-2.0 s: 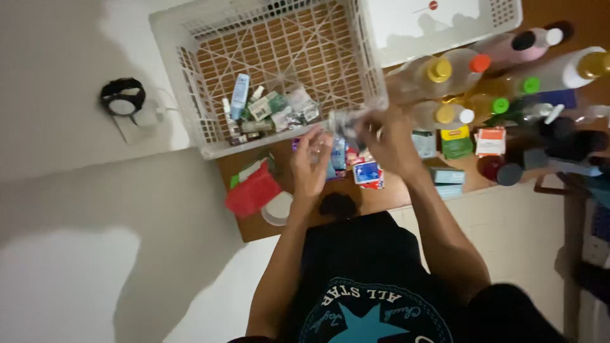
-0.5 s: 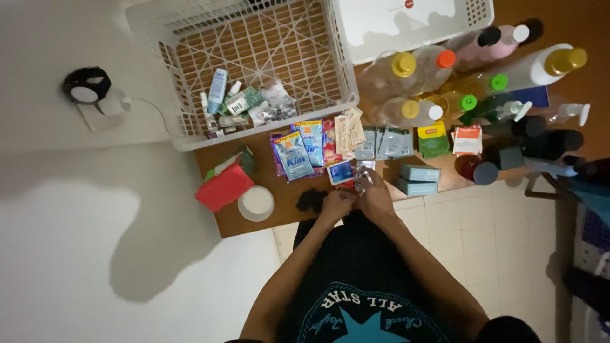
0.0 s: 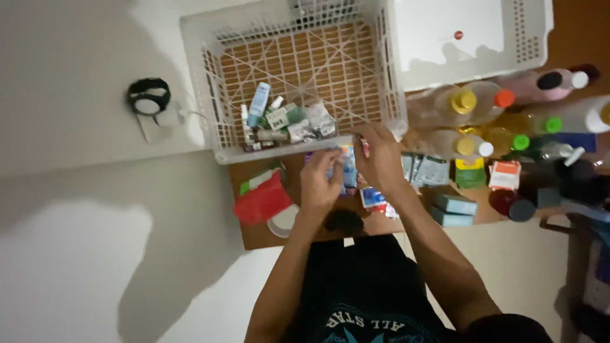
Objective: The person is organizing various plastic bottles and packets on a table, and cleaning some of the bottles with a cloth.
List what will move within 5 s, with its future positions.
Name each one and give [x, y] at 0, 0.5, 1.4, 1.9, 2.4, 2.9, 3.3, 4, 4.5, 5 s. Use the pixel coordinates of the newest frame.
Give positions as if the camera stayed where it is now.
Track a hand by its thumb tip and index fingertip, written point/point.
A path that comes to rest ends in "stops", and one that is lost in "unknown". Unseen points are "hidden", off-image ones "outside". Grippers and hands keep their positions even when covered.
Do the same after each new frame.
silver foil blister pack: [323, 126] [318, 120] [395, 203] [394, 200] stops
small clear bag of white pills: [316, 112] [316, 112] [316, 112] [316, 112] [316, 112] [316, 109] [319, 117] [330, 203] [306, 189] [305, 199]
left hand: [338, 161]/[339, 152] [301, 134]/[302, 118] [387, 200]/[386, 186] [390, 211]/[390, 197] [336, 158]/[336, 142] [306, 137]/[302, 122] [304, 137]/[301, 128] [302, 217]/[298, 210] [299, 251]/[298, 241] [290, 254]/[289, 245]
right hand: [357, 140]/[354, 131] [330, 123]/[329, 122] [405, 207]/[408, 202] [394, 204]/[407, 194] [357, 140]/[358, 133] [319, 122]/[313, 95] [325, 120]/[319, 100] [334, 209]/[327, 196] [315, 205]/[304, 187] [310, 215]/[309, 200]

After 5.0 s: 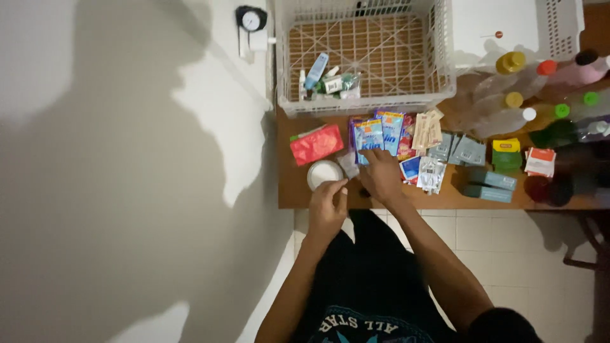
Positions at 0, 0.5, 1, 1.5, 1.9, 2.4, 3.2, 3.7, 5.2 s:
small clear bag of white pills: [349, 165] [354, 153] stops
small clear bag of pinkish pills: [350, 91] [350, 91] [355, 88] [389, 86] [376, 170] [372, 147] [370, 140] stops
white printed medicine strip: hidden hidden hidden hidden hidden hidden [411, 62] [390, 89] [409, 179]
left hand: [345, 190]/[345, 180] [346, 91]/[344, 84] [342, 86]/[339, 76] [376, 106]/[368, 89] [369, 173]/[364, 172] [365, 191]/[362, 179] [364, 78]/[361, 69] [378, 82]/[373, 80] [398, 181]/[396, 172]
right hand: [360, 168]/[361, 152] [371, 94]/[374, 92] [363, 82]/[358, 79] [409, 83]/[410, 82] [384, 166]/[390, 156] [384, 144]/[384, 142] [415, 62]/[410, 58] [391, 85]/[386, 66] [413, 189]/[419, 185]

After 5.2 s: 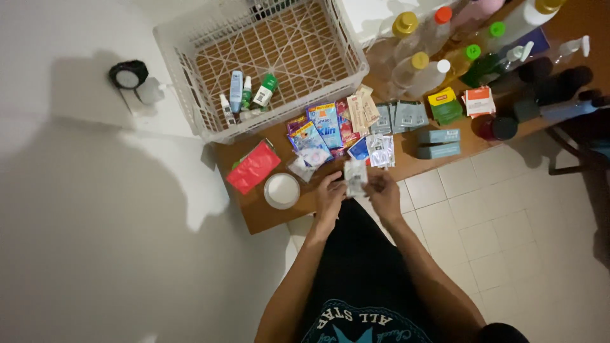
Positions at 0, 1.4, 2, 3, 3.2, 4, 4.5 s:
white printed medicine strip: [356, 178] [357, 143] stops
small green and white box: [265, 91] [254, 90] [260, 89] [366, 177] [384, 174] [396, 132] [398, 126]
left hand: [345, 184]/[342, 174] [254, 97]/[246, 88] [257, 103]/[248, 85] [356, 175]/[354, 159] [384, 177]/[385, 162] [398, 135]/[402, 118] [394, 138]/[394, 111]
right hand: [361, 186]/[366, 181] [266, 86]/[257, 74] [261, 87]/[249, 74] [364, 188]/[375, 171] [380, 182]/[392, 168] [382, 152]/[399, 130] [379, 161]/[390, 141]

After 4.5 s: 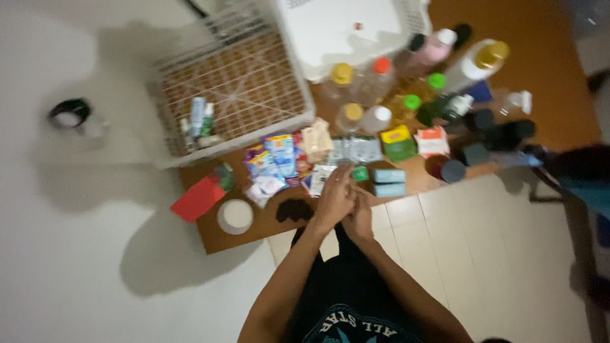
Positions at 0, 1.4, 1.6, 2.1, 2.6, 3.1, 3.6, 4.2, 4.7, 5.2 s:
small green and white box: [358, 174] [342, 183] stops
small green spray bottle: [207, 120] [214, 100] [221, 117] [338, 206] [349, 200] [348, 200] [343, 200] [336, 199] stops
small clear bottle with white cap: [210, 141] [210, 141] [210, 141] [210, 141] [210, 141] [210, 141] [210, 141] [202, 150] [192, 133] [266, 197]
left hand: [351, 187]/[351, 163] [169, 152]/[163, 139] [187, 153]/[185, 141] [329, 208]/[334, 195] [343, 207]/[348, 192] [342, 210]/[346, 193] [262, 188]/[261, 168] [167, 165]/[159, 153] [165, 159]/[159, 147] [276, 201]/[273, 189]
right hand: [338, 206]/[351, 187] [210, 103]/[223, 92] [215, 125]/[226, 115] [332, 205]/[341, 198] [347, 201]/[352, 193] [346, 205]/[354, 193] [281, 183]/[284, 175] [207, 154]/[204, 144] [197, 142]/[198, 128] [272, 210]/[273, 191]

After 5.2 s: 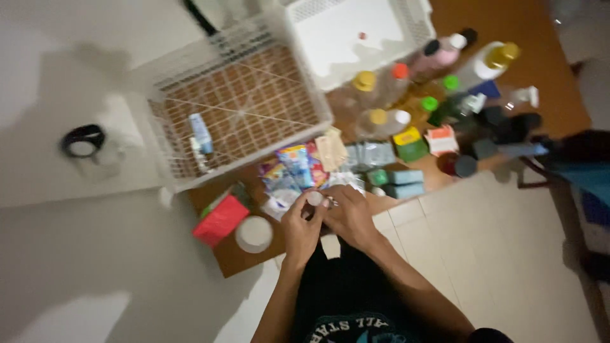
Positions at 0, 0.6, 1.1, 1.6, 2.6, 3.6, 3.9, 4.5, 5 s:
small clear bottle with white cap: [317, 200] [387, 214] [386, 203] [376, 200] stops
light blue tube: [200, 132] [200, 132] [200, 132] [200, 132] [210, 131] [345, 214] [369, 222] [366, 211] [366, 208]
left hand: [325, 203]/[318, 191] [388, 226]/[376, 208] [387, 219]/[375, 204] [377, 223]/[372, 215] [196, 171]/[189, 158] [327, 220]/[329, 207] [362, 227]/[358, 214] [363, 215]/[361, 203] [362, 215]/[360, 203]
right hand: [324, 213]/[324, 193] [380, 215]/[386, 202] [381, 210]/[387, 196] [375, 221]/[381, 211] [210, 140]/[223, 121] [348, 223]/[350, 210] [373, 231]/[375, 219] [369, 220]/[368, 206] [367, 216]/[372, 202]

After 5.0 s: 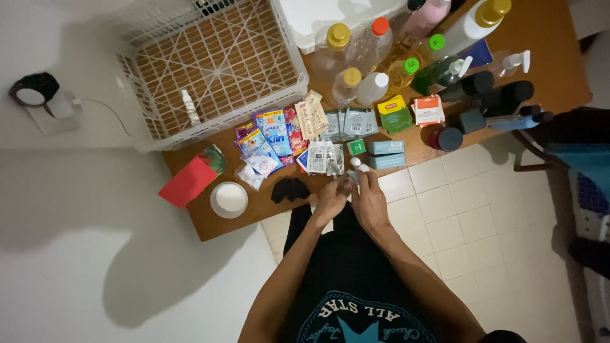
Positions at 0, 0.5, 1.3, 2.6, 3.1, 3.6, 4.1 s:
small white spray bottle: [191, 107] [191, 107] [190, 113] [353, 188] [374, 179] [372, 169] [375, 171]
left hand: [350, 186]/[349, 174] [340, 189]/[339, 174] [174, 137]/[168, 126] [320, 182]/[323, 171] [341, 199]/[341, 188] [340, 202]/[341, 190] [321, 190]/[322, 179]
right hand: [353, 186]/[358, 171] [352, 187]/[364, 167] [191, 117]/[201, 112] [344, 194]/[353, 184] [368, 177]/[376, 167] [366, 170]/[373, 160] [362, 199]/[368, 190]

